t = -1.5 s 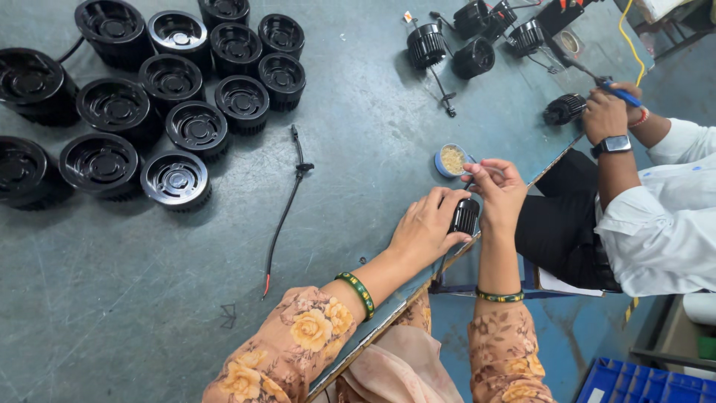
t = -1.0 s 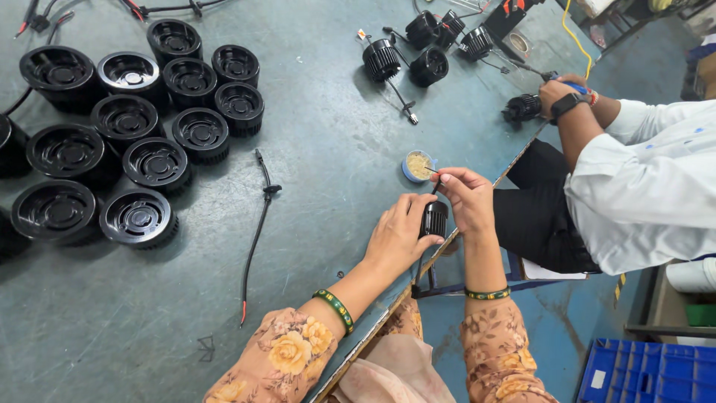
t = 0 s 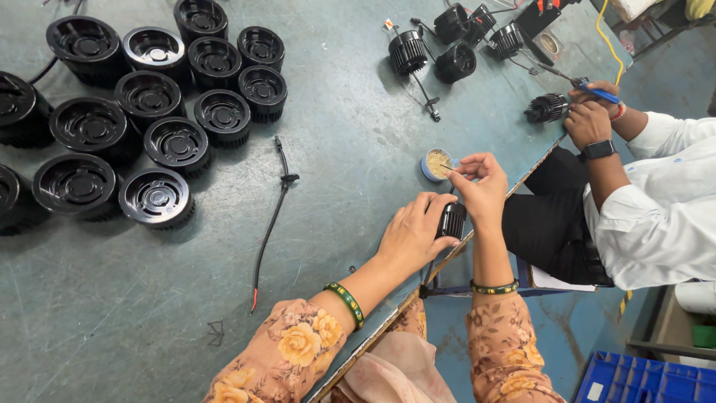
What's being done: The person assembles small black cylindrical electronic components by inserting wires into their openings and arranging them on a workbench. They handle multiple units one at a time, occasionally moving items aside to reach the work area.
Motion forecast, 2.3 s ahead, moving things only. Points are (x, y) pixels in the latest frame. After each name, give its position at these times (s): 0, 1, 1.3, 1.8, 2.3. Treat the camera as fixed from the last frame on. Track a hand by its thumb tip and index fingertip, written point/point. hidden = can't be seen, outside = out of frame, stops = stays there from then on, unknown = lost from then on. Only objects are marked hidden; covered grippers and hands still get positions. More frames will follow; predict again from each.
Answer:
right hand: (451, 172)/(464, 163) (446, 171)/(457, 171) (448, 170)/(460, 170) (471, 195)/(469, 173) (455, 227)/(460, 186)

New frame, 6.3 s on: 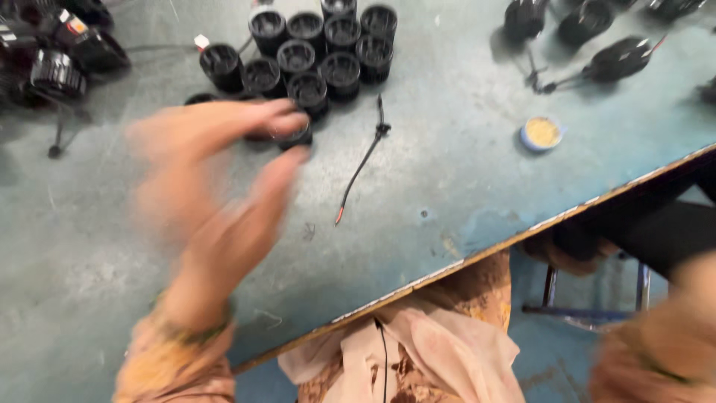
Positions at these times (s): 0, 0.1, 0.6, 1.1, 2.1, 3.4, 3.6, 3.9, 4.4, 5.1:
black cable with red wire tip: (365, 160) (365, 160) (412, 181) (399, 183) (431, 220) (610, 176) (620, 170) (608, 161) (608, 160) (636, 116)
left hand: (292, 199)/(267, 156) (368, 140)/(357, 115) (390, 178)/(381, 158) (337, 200)/(330, 184) (386, 215)/(389, 211) (385, 229)/(387, 221) stops
right hand: outside (537, 173)/(546, 150) (416, 197)/(413, 185) (421, 199)/(418, 190) (403, 222)/(400, 216) (561, 166)/(563, 163) (563, 150)/(568, 147) (558, 146)/(560, 144) (553, 144)/(556, 142) (562, 142)/(558, 139)

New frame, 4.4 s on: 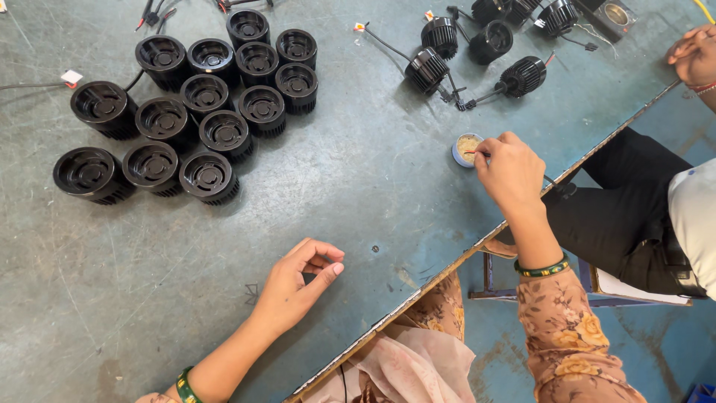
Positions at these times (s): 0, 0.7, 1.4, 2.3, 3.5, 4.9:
black cable with red wire tip: (528, 170) (547, 133) (541, 154) (430, 264) (508, 200) (504, 201)
left hand: (338, 267)/(338, 259) (339, 268)/(339, 259) (338, 268)/(339, 258) (401, 234)/(401, 230) (418, 283)/(419, 267) (416, 285)/(419, 271)
right hand: (478, 154)/(480, 152) (486, 153)/(482, 150) (516, 136)/(519, 131) (409, 237)/(406, 235) (485, 161)/(488, 159) (480, 163)/(483, 158)

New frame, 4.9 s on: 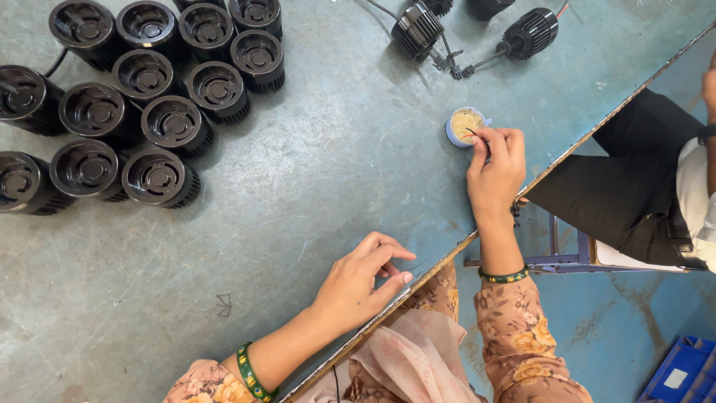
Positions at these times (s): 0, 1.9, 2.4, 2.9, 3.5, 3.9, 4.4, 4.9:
black cable with red wire tip: (502, 179) hidden hidden hidden (376, 253) (374, 261) (379, 270) (367, 267)
left hand: (407, 277)/(410, 262) outside outside outside (338, 222)/(339, 206) (334, 225)/(338, 216) (338, 237)/(339, 226) (331, 235)/(332, 222)

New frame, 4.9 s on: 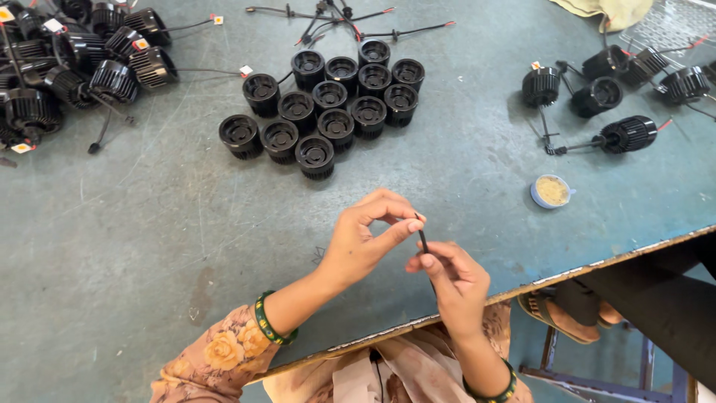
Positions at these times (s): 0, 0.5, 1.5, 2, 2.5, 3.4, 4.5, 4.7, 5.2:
black cable with red wire tip: (432, 274) (451, 282) (424, 299) (421, 294) (422, 295) (422, 297) (441, 312) (441, 309) (443, 317)
black finned cylindrical housing: (315, 158) (316, 157) (379, 195) (382, 201) (386, 206) (392, 212) (429, 263) (427, 260) (427, 251)
left hand: (415, 229)/(417, 221) (331, 176)/(297, 128) (364, 178)/(394, 188) (385, 196)/(383, 187) (393, 204)/(387, 189) (400, 216)/(393, 195) (438, 297)/(440, 229) (441, 295)/(439, 224) (442, 290)/(430, 219)
right hand: (425, 256)/(422, 246) (451, 253)/(453, 244) (416, 272)/(416, 275) (410, 269)/(412, 273) (410, 267)/(411, 270) (410, 267)/(411, 269) (436, 268)/(440, 257) (431, 277)/(434, 257) (437, 281)/(439, 260)

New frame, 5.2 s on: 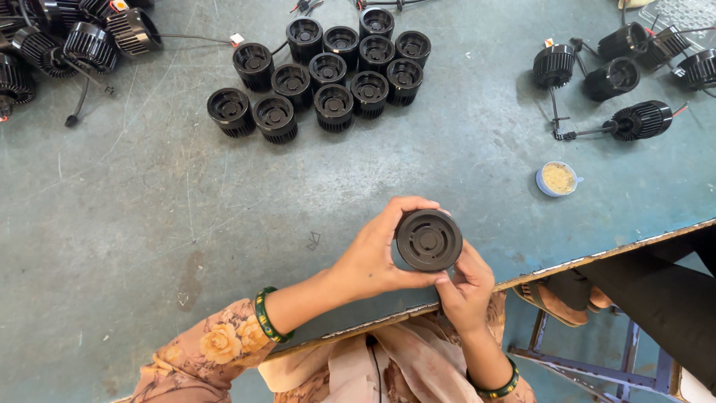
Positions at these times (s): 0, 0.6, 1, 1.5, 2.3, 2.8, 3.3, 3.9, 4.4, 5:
black cable with red wire tip: (440, 305) (436, 296) (430, 296) (431, 299) (419, 303) (428, 301) (421, 299) (429, 295) stops
right hand: (435, 268)/(438, 247) (434, 266)/(437, 248) (434, 265)/(433, 243) (432, 264)/(442, 258) (438, 276)/(427, 248) (436, 272)/(444, 263) (442, 270)/(428, 244) (440, 270)/(446, 255) (441, 258)/(443, 252) (440, 269)/(432, 249)

